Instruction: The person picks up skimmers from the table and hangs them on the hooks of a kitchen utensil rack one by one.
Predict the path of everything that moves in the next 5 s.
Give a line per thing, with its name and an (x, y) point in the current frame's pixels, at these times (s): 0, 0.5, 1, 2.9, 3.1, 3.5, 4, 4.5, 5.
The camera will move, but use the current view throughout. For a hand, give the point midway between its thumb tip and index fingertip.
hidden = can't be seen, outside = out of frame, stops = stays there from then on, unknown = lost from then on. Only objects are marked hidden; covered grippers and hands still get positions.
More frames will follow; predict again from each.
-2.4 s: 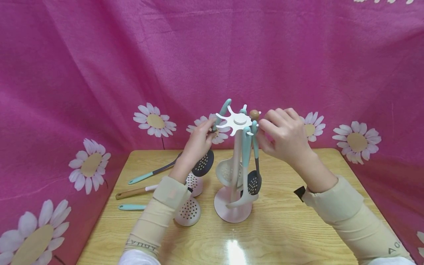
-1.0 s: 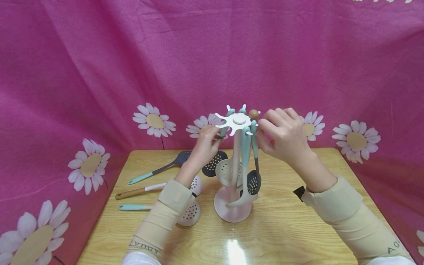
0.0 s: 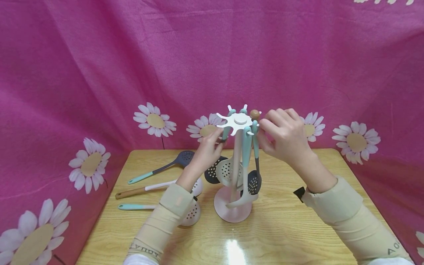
light grey skimmer with teal handle: (154, 208) (154, 208) (154, 208) (154, 208) (154, 208) (162, 208) (162, 207) (162, 207) (161, 203)
left hand: (228, 136) (219, 138) (179, 151) unknown

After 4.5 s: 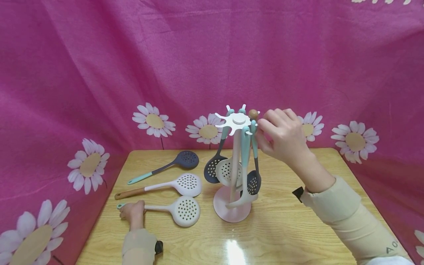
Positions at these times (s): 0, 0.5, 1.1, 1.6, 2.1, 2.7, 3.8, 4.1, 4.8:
light grey skimmer with teal handle: (160, 208) (159, 203) (161, 189) (162, 169) (176, 158) (197, 151) (206, 151) (208, 152) (209, 153)
left hand: (138, 204) (137, 188) (148, 161) (161, 144) (182, 132) (205, 129) (217, 129) (218, 131) (219, 132)

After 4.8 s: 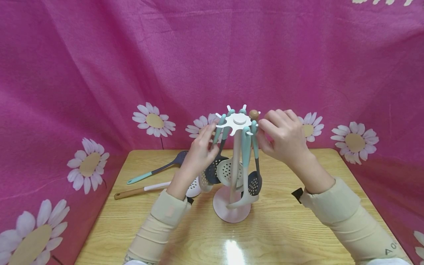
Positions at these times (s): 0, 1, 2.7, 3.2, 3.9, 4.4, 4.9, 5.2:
white skimmer with wooden handle: (158, 187) (158, 187) (159, 185) (159, 186) (159, 185) (159, 183) (158, 172) (158, 162)
left hand: (220, 132) (200, 133) (148, 185) (149, 187) (152, 187) (151, 182) (151, 167) (154, 155)

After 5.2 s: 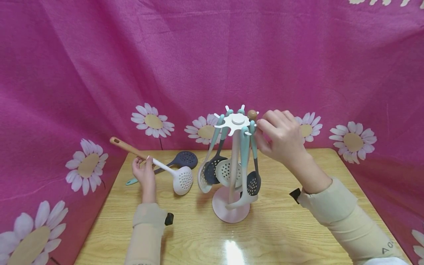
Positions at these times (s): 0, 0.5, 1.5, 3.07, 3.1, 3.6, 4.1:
white skimmer with wooden handle: (157, 163) (163, 153) (181, 156) (198, 169) (198, 169) (201, 168) (206, 168)
left hand: (153, 156) (163, 145) (186, 147) (206, 161) (206, 161) (208, 160) (211, 161)

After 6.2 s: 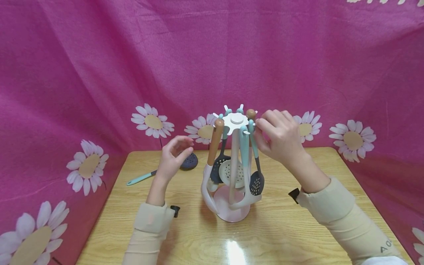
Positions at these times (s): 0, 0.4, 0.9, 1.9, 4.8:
dark grey skimmer with teal handle: (156, 172) (156, 172) (156, 172) (165, 166) (155, 163)
left hand: (195, 145) (174, 143) (168, 160) (160, 169) (149, 167)

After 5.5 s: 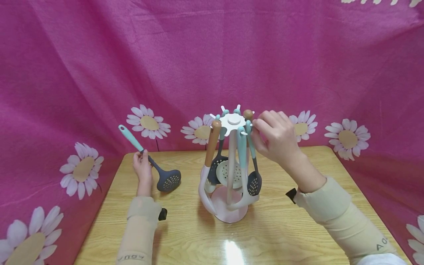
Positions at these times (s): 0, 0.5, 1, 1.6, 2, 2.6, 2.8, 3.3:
dark grey skimmer with teal handle: (150, 160) (158, 157) (163, 158) (174, 166) (188, 173) (202, 183) (204, 184) (210, 187)
left hand: (151, 151) (162, 147) (170, 150) (182, 161) (197, 168) (212, 177) (214, 178) (219, 178)

